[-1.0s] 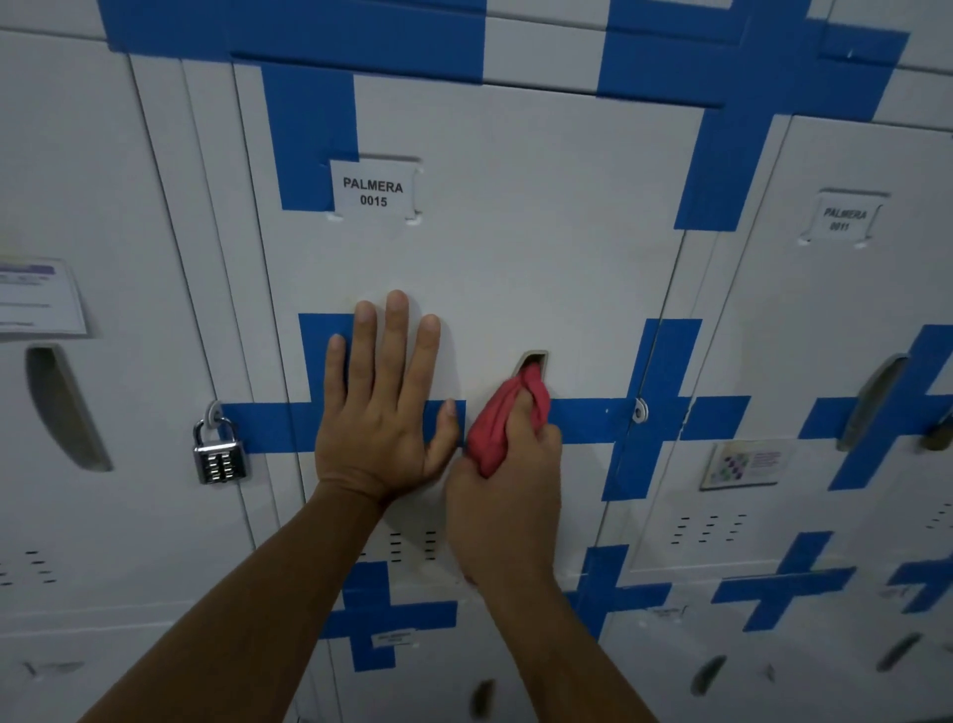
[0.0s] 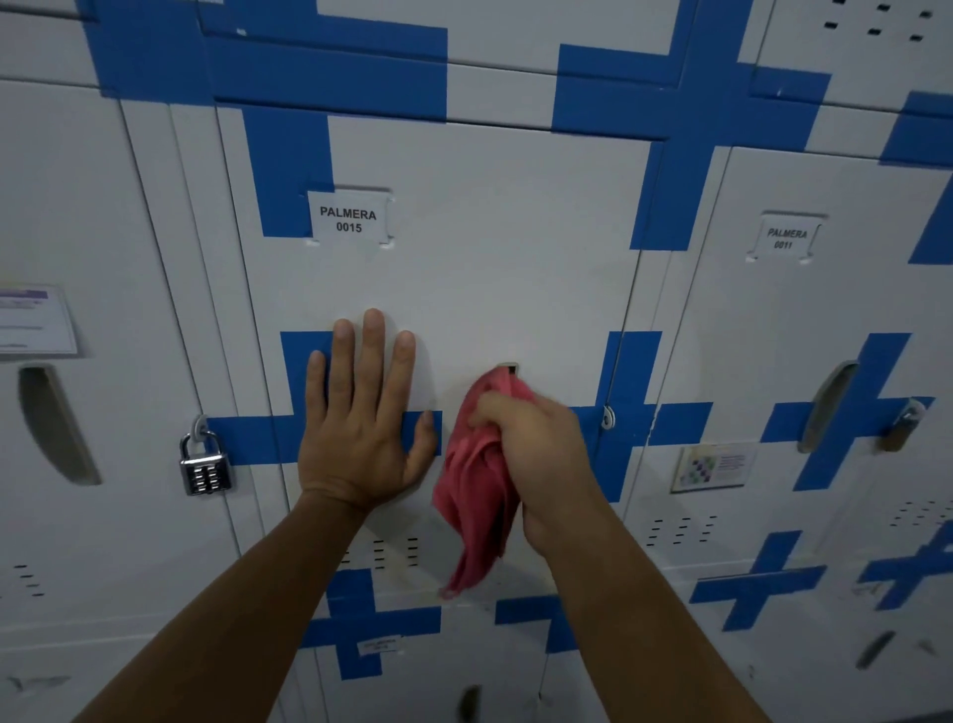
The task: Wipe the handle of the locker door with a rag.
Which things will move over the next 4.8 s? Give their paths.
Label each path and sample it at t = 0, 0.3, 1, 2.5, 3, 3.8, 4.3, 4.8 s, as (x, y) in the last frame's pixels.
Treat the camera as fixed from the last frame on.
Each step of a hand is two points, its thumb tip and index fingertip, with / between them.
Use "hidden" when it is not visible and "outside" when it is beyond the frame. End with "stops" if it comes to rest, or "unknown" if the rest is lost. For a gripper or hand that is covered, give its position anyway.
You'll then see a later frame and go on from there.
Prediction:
red cloth rag: (479, 480) (479, 503) (519, 542) (549, 528) (505, 523) (479, 522) (521, 617) (490, 561)
right hand: (469, 417)/(473, 417) (443, 492)/(481, 434) (481, 477)/(505, 482) (471, 467)/(512, 471) (473, 500)/(486, 448) (466, 460)/(469, 480) (499, 628)/(515, 538) (453, 497)/(479, 494)

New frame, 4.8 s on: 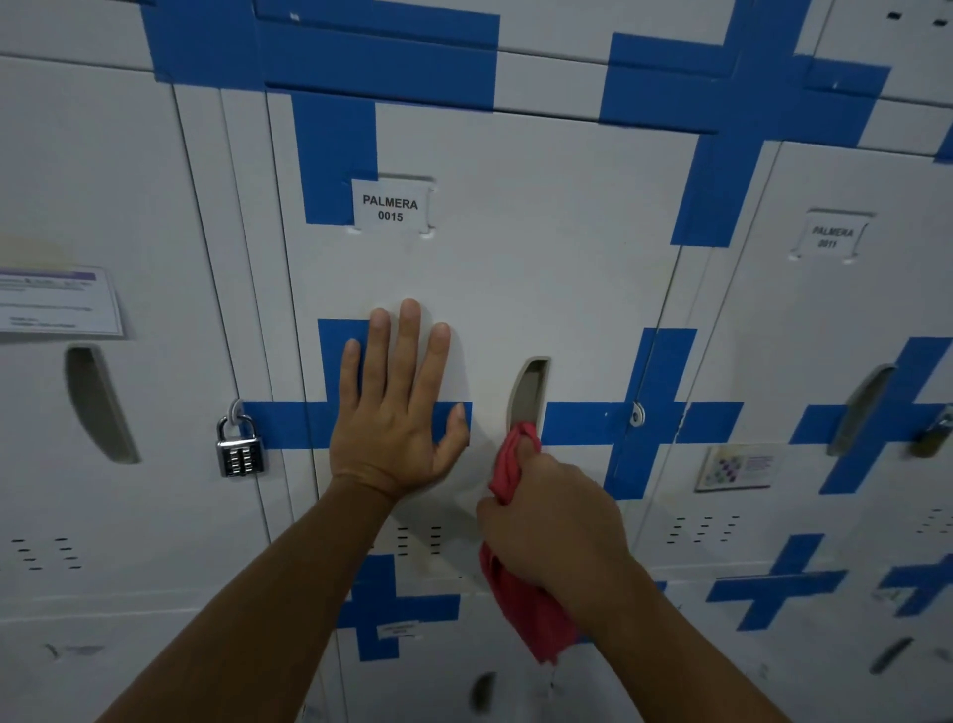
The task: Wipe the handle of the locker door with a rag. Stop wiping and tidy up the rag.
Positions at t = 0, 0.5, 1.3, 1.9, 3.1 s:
red cloth rag: (518, 552) (582, 336) (542, 315) (494, 338) outside
left hand: (455, 395)/(429, 317) (458, 396)/(431, 316) (457, 398)/(430, 319) (449, 384)/(428, 312) outside
right hand: (482, 487)/(507, 485) (574, 326)/(612, 247) (532, 363)/(564, 280) (504, 391)/(522, 300) outside

